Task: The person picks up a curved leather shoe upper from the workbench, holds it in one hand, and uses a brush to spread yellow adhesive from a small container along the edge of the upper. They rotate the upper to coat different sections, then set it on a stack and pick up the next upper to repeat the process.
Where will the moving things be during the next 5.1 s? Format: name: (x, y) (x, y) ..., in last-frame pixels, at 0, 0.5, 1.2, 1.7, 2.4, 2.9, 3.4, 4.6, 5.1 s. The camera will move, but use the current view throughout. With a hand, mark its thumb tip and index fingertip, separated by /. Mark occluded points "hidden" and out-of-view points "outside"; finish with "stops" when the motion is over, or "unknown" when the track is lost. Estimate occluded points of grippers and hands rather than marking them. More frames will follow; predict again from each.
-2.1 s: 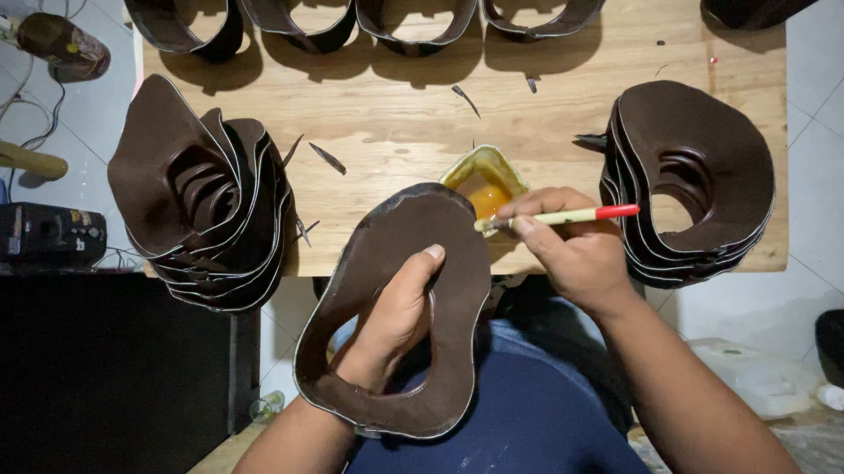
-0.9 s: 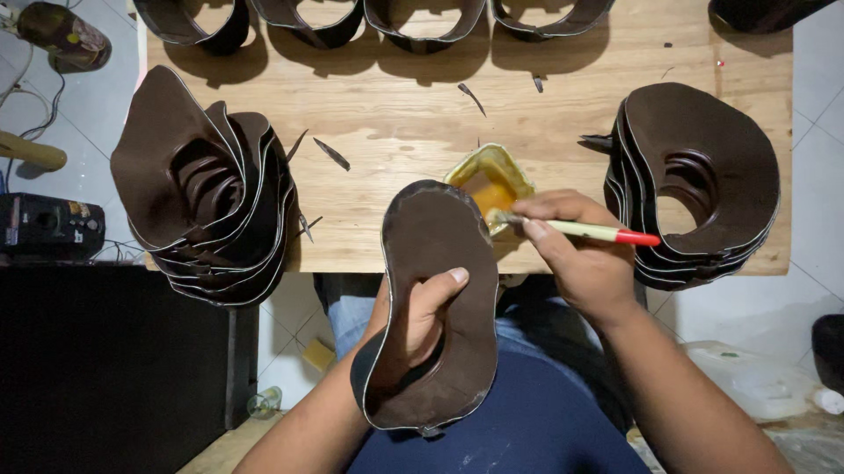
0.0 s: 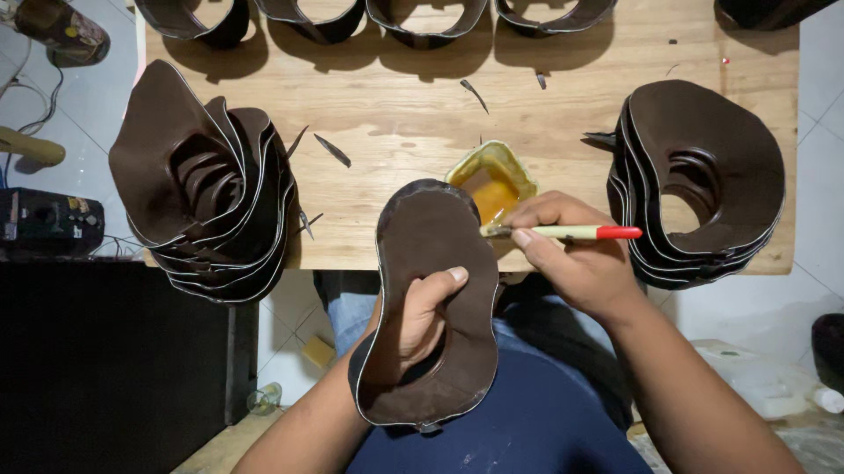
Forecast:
brown leather shoe upper: (433, 303) (435, 305) (436, 305) (434, 298) (426, 260) (429, 262) (425, 244) (431, 243) (437, 247)
glue brush with red-tipped handle: (563, 232) (578, 244) (565, 253) (519, 181) (579, 201) (578, 203) (558, 218) (570, 213) (566, 213)
left hand: (460, 274)/(471, 243) (463, 289)/(475, 284) (465, 285)/(477, 282) (467, 298)/(468, 296) (461, 260)/(473, 256) (469, 260)/(475, 263) (460, 245)/(456, 252) (470, 240)/(469, 259) (472, 244)/(468, 252)
right hand: (522, 239)/(520, 231) (538, 249)/(534, 235) (519, 256)/(522, 246) (497, 190)/(505, 163) (552, 203)/(543, 195) (539, 202)/(535, 195) (526, 226)/(524, 226) (532, 215)/(529, 203) (530, 219)/(526, 212)

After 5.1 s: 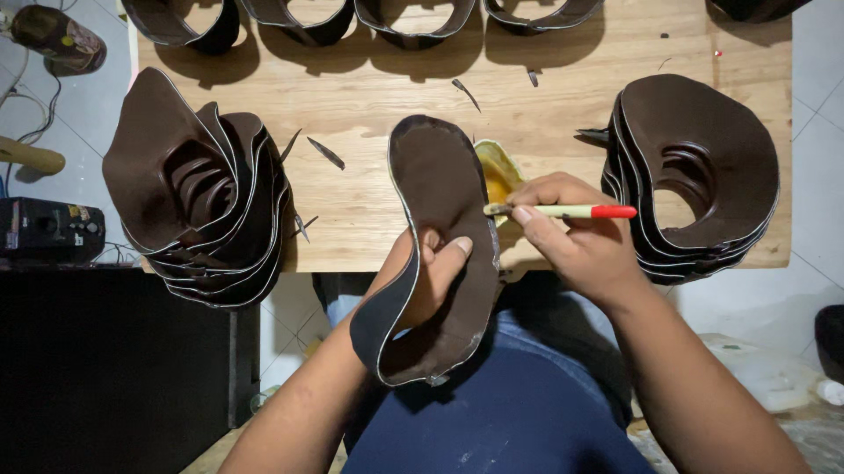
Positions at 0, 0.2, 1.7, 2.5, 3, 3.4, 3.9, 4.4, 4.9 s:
brown leather shoe upper: (433, 248) (432, 246) (414, 231) (401, 240) (408, 240) (399, 216) (389, 256) (393, 293) (391, 244)
glue brush with red-tipped handle: (561, 211) (557, 222) (558, 253) (536, 288) (538, 255) (575, 222) (530, 271) (518, 303) (530, 286)
left hand: (467, 244)/(463, 251) (462, 240)/(454, 255) (456, 228)/(446, 244) (443, 220)/(445, 214) (456, 228)/(451, 248) (435, 234)/(430, 215) (438, 227)/(441, 216) (439, 254)/(428, 200) (442, 229)/(452, 229)
right hand: (524, 217)/(520, 211) (521, 229)/(517, 224) (520, 253)/(511, 240) (495, 283)/(498, 266) (500, 249)/(500, 231) (533, 226)/(528, 211) (492, 266)/(494, 246) (483, 290)/(483, 270) (490, 273)/(494, 256)

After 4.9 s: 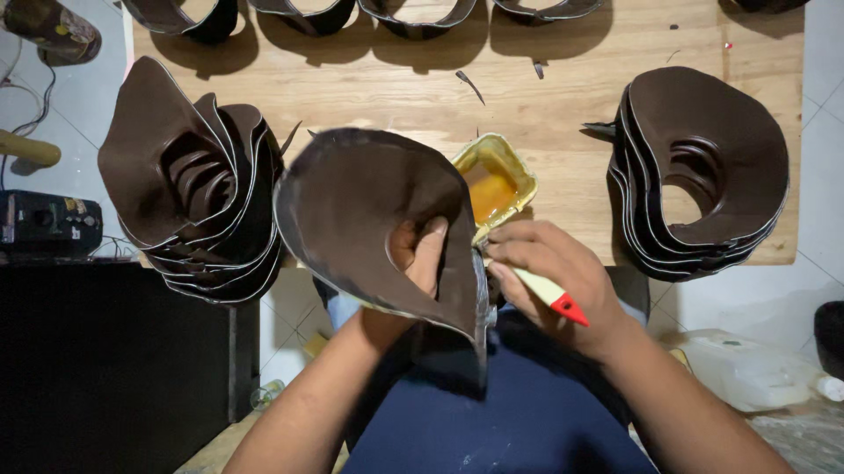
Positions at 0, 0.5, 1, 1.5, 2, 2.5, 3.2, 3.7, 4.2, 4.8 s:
brown leather shoe upper: (393, 240) (417, 242) (389, 249) (433, 215) outside outside outside stops
glue brush with red-tipped handle: (534, 283) (563, 223) (542, 148) stops
left hand: (445, 224)/(455, 224) (470, 273)/(478, 243) (452, 251)/(457, 237) (477, 219)/(465, 218) (396, 141)/(392, 146) (398, 139)/(389, 147) (400, 144)/(391, 147) (375, 149)/(368, 136) outside (499, 378)/(500, 337)
right hand: (494, 269)/(498, 252) (522, 219)/(521, 196) (547, 121)/(539, 150) (492, 334)/(481, 302) (637, 76)/(649, 58) outside (632, 24)/outside (547, 242)/(549, 226) (576, 263)/(575, 246) (618, 262)/(622, 241)

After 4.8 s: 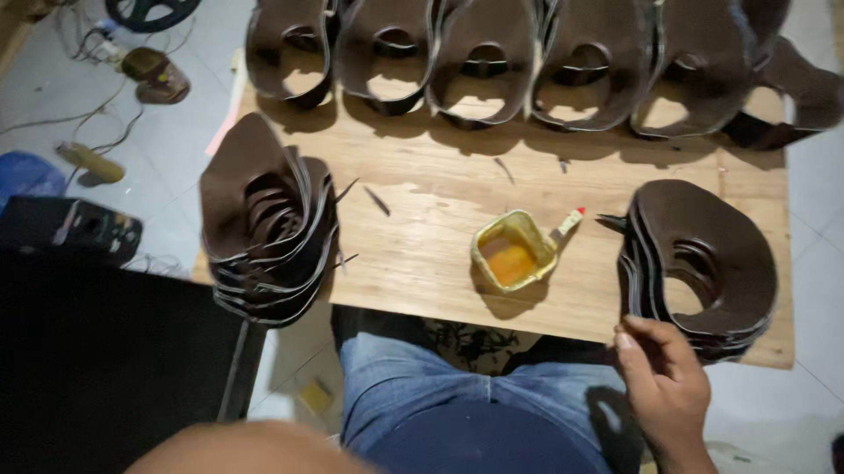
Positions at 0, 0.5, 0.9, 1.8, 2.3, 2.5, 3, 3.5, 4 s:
brown leather shoe upper: (704, 257) (704, 257) (704, 257) (770, 264) (395, 324) (395, 320) (402, 302) (403, 278) (394, 281)
glue brush with red-tipped handle: (564, 228) (564, 228) (564, 228) (564, 228) (564, 228) (564, 227) (605, 212) (526, 253) (559, 263)
left hand: (503, 440)/(507, 398) (464, 438)/(465, 412) (428, 405)/(421, 372) (478, 325)/(478, 323) (442, 315)/(442, 271) (443, 309)/(460, 292) (457, 301)/(463, 326) (453, 268)/(474, 243) (441, 267)/(432, 278)
right hand: (624, 344)/(628, 326) (763, 123)/(786, 142) (763, 116)/(822, 101) (814, 280)/outside (578, 256)/(581, 248) (560, 207)/(549, 238) (594, 198)/(573, 207) (511, 261)/(524, 250) (537, 272)/(546, 248)

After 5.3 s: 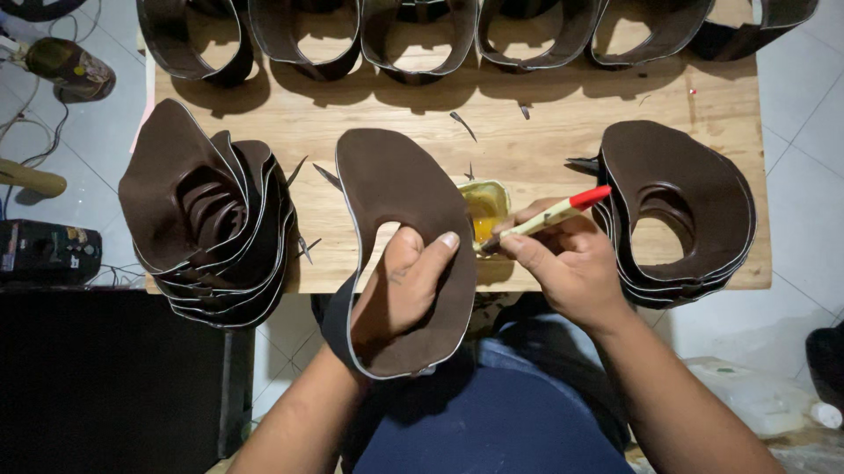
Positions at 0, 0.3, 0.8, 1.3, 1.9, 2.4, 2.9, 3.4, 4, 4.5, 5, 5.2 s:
brown leather shoe upper: (404, 253) (414, 250) (421, 247) (397, 234) (401, 242) (407, 237) (407, 240) (383, 233) (392, 242) (380, 258) (333, 252) (343, 243)
glue brush with red-tipped handle: (545, 219) (555, 215) (546, 219) (550, 238) (551, 253) (527, 253) (539, 246) (554, 250) (537, 267) (534, 246) (504, 210) (534, 223)
left hand: (454, 239)/(469, 256) (456, 245)/(451, 257) (460, 249)/(448, 252) (406, 219)/(412, 215) (447, 230)/(443, 234) (446, 231)/(438, 230) (451, 246)/(454, 243) (444, 250)/(439, 240) (448, 262)/(454, 249) (436, 250)/(442, 248) (404, 244)/(407, 220) (418, 245)/(431, 227)
right hand: (517, 242)/(521, 219) (522, 234)/(533, 210) (515, 241)/(519, 221) (524, 254)/(524, 244) (513, 254)/(524, 236) (497, 260)/(504, 246) (505, 250)/(510, 234) (515, 255)/(519, 239) (506, 270)/(508, 251) (500, 247)/(500, 233) (484, 220)/(483, 206) (514, 233)/(512, 226)

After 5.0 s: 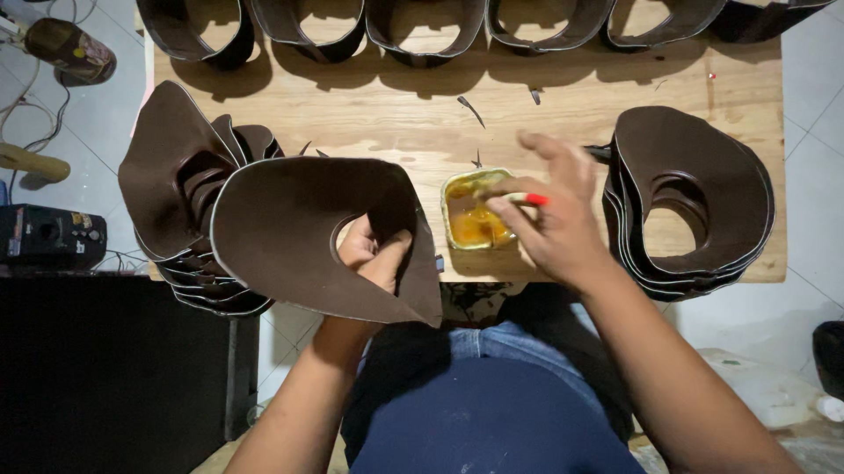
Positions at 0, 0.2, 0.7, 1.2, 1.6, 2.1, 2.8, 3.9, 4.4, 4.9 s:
brown leather shoe upper: (336, 240) (347, 231) (395, 244) (403, 253) (385, 262) (385, 266) (402, 284) (390, 279) (423, 306) (413, 298)
glue brush with red-tipped handle: (512, 199) (542, 212) (535, 227) (536, 233) (522, 251) (535, 238) (536, 249) (552, 239) (538, 250) (533, 266)
left hand: (409, 233)/(412, 208) (423, 234)/(436, 216) (456, 234)/(463, 224) (448, 239)/(464, 210) (438, 228)/(444, 207) (444, 233)/(453, 215) (450, 257)/(445, 221) (442, 258)/(434, 230) (446, 231)/(444, 204) (444, 229)/(444, 210)
right hand: (491, 209)/(490, 195) (522, 222)/(519, 216) (504, 237)/(506, 220) (503, 243)/(503, 231) (499, 258)/(501, 244) (505, 247)/(507, 227) (506, 257)/(504, 240) (525, 242)/(527, 232) (507, 253)/(508, 233) (504, 279)/(502, 275)

